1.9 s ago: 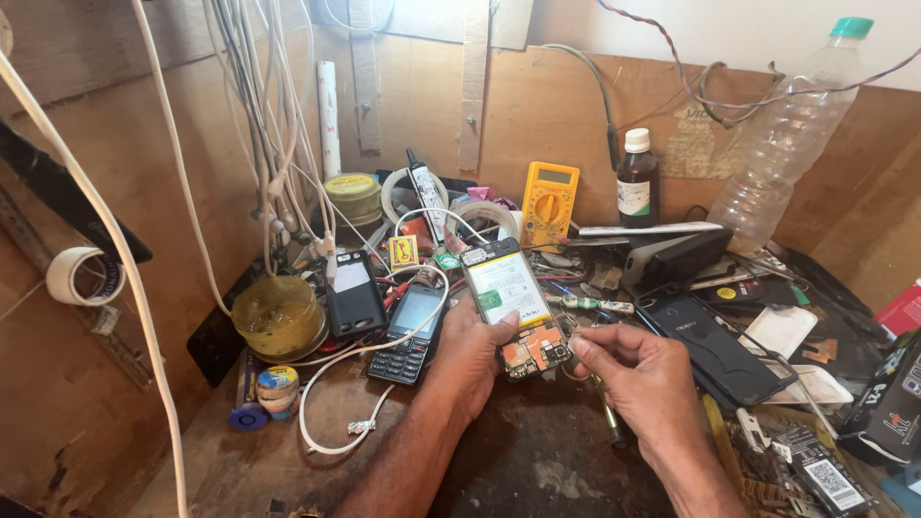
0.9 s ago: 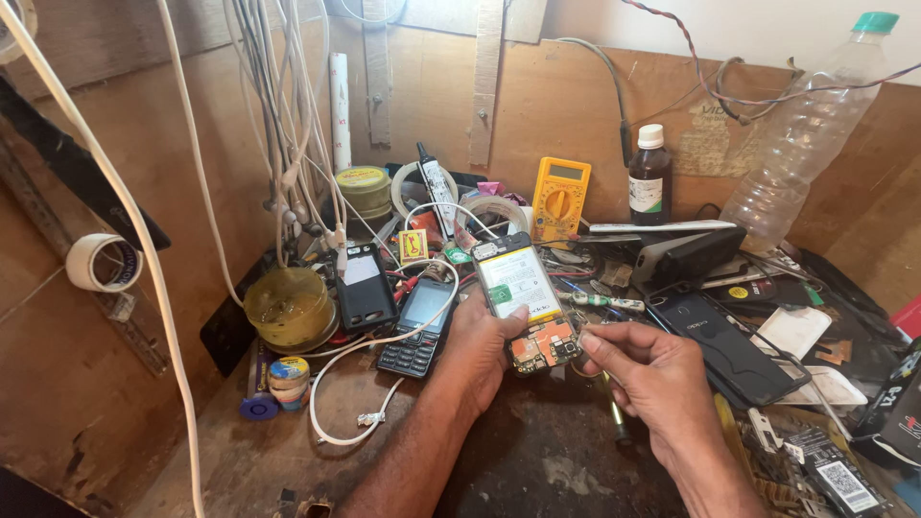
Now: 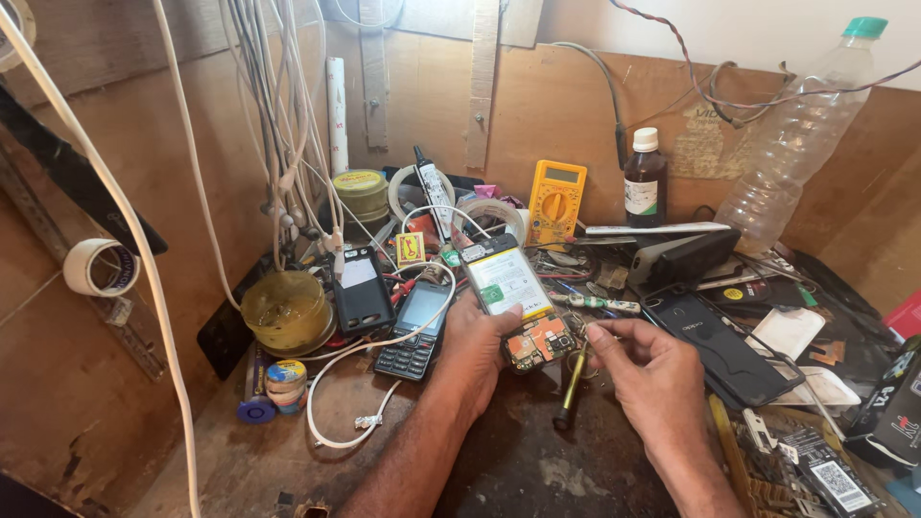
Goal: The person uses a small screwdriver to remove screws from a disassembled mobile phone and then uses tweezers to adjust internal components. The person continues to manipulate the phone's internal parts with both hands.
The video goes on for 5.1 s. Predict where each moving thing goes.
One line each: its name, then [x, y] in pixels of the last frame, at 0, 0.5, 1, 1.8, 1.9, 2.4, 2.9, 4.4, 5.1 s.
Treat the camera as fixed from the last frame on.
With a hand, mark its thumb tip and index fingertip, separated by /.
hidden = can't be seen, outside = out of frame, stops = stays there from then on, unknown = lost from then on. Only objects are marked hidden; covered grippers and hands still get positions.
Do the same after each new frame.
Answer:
opened smartphone with exposed battery: [515, 302] [510, 296] [521, 298] [525, 299] [526, 295] [542, 296] [557, 324] [529, 364] [529, 364]
blue-handled tweezers: hidden [609, 347] [601, 347] [594, 340] [596, 343] [630, 340] [667, 336] [617, 356] [579, 370]
left hand: [520, 308]/[515, 278] [513, 302]/[507, 271] [528, 310]/[518, 279] [531, 309]/[526, 278] [526, 299]/[526, 273] [523, 293]/[534, 286] [504, 270]/[537, 289] [527, 340]/[521, 300] [531, 341]/[526, 301]
right hand: [594, 330]/[593, 328] [581, 335]/[597, 338] [576, 340]/[575, 336] [569, 342]/[576, 339] [568, 343]/[574, 340] [598, 325]/[602, 315] [630, 318]/[623, 312] [590, 340]/[597, 332] [552, 362]/[552, 308]

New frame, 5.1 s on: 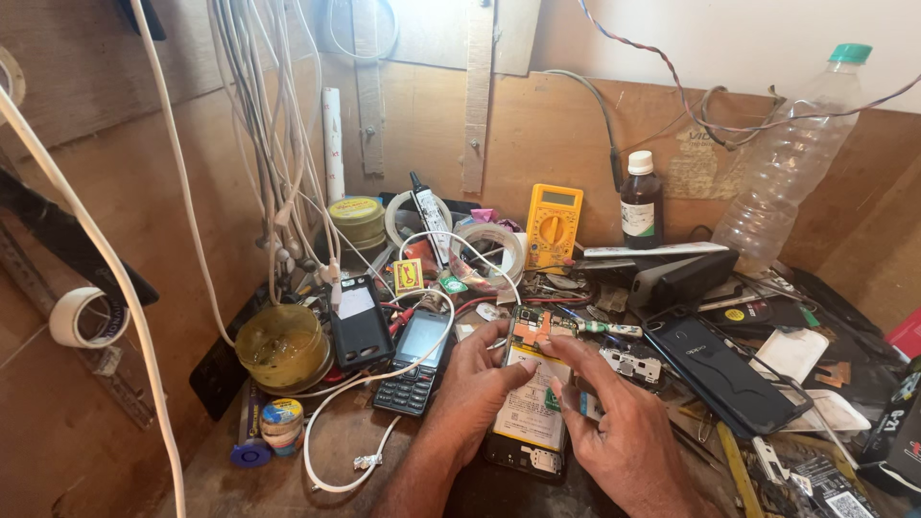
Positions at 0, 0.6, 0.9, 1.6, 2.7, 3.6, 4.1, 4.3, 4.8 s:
blue-handled tweezers: [584, 400] [582, 361] [587, 356] [588, 343] [583, 345] [574, 386] [597, 380] [581, 390] [587, 386]
right hand: [557, 392]/[555, 335] [555, 351]/[551, 341] [559, 349]/[558, 343] [561, 341]/[562, 335] [559, 341]/[558, 338] [556, 376]/[547, 328] [570, 367]/[566, 328] [563, 375]/[554, 337] [557, 371]/[556, 335]

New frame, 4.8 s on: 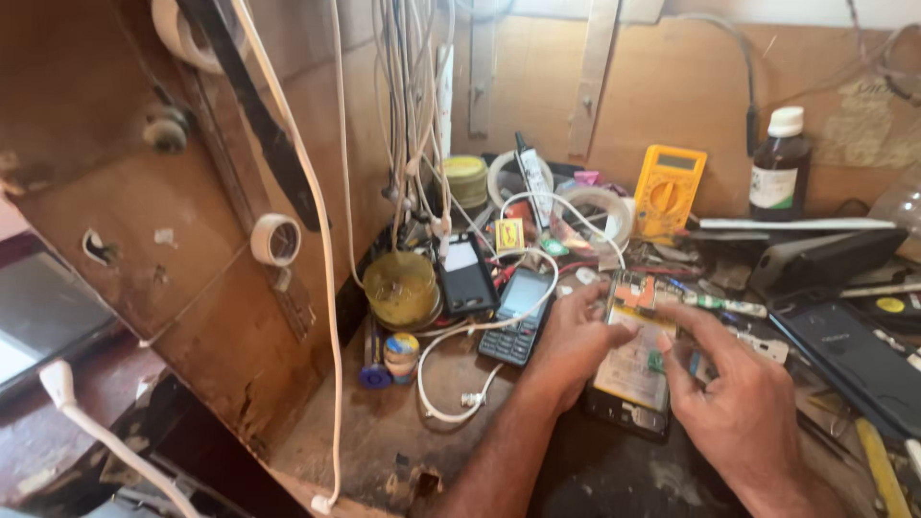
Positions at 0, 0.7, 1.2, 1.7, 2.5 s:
opened smartphone with exposed battery: [636, 354] [626, 354] [628, 352] [625, 353] [619, 345]
right hand: [661, 344]/[663, 307] [655, 350]/[657, 313] [654, 350]/[655, 319] [745, 314]/[760, 313] [755, 347]/[774, 343]

